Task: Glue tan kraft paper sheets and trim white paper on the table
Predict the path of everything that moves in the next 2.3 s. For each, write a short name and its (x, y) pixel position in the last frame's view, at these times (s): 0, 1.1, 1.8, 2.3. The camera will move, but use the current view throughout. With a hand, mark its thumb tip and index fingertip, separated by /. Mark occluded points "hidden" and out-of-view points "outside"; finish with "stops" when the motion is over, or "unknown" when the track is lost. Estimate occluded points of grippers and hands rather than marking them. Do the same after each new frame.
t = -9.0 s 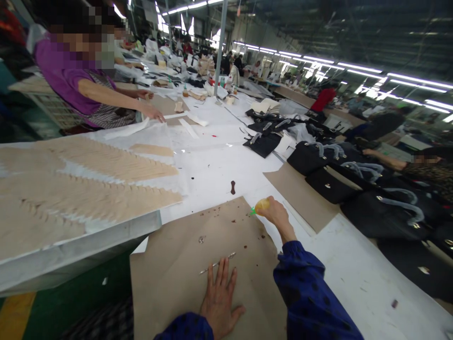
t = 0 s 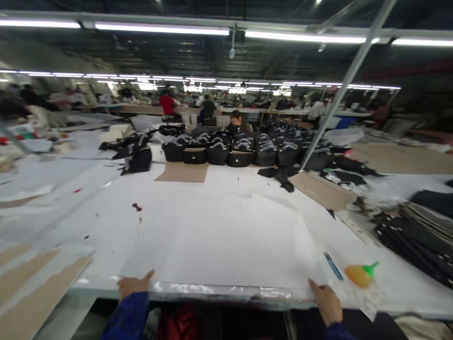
large kraft paper sheet with one white side: (223, 241) (229, 238) (232, 243) (232, 239)
right hand: (311, 279)/(317, 290) (338, 275)/(341, 282) (338, 278)/(341, 279) (338, 276)/(345, 276)

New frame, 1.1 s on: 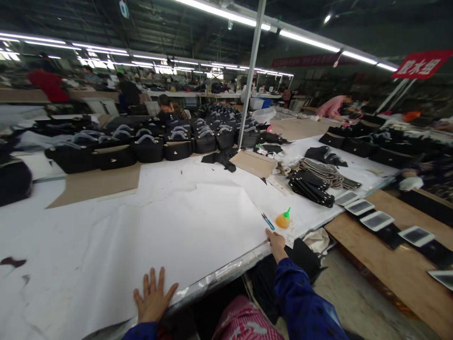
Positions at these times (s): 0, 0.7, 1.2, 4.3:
large kraft paper sheet with one white side: (177, 241) (183, 243) (182, 238) (172, 212)
left hand: (173, 285)/(162, 270) (174, 283)/(188, 256) (195, 268)/(189, 255) unknown
right hand: (268, 231)/(271, 234) (269, 232)/(272, 232) (269, 231)/(273, 229) (221, 182)/(223, 177)

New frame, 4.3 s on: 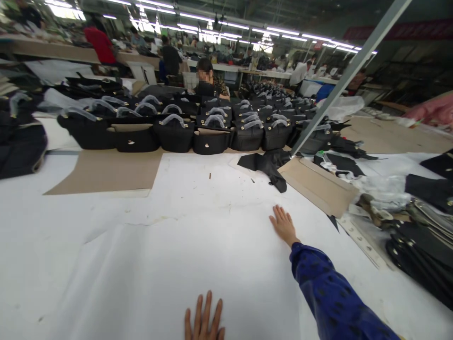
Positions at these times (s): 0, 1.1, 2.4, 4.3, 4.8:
right hand: (272, 217)/(275, 208) (148, 287)/(147, 263) (143, 247)/(142, 230) (163, 301)/(160, 278) outside

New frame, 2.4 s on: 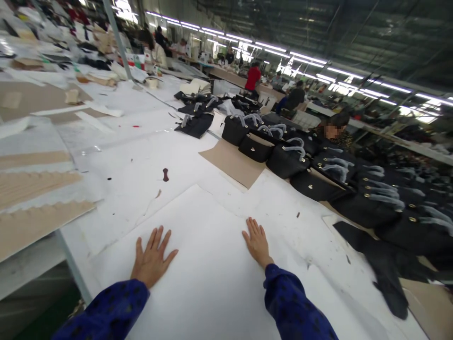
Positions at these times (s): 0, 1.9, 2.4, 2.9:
right hand: (245, 232)/(248, 219) (257, 294)/(266, 275) outside outside

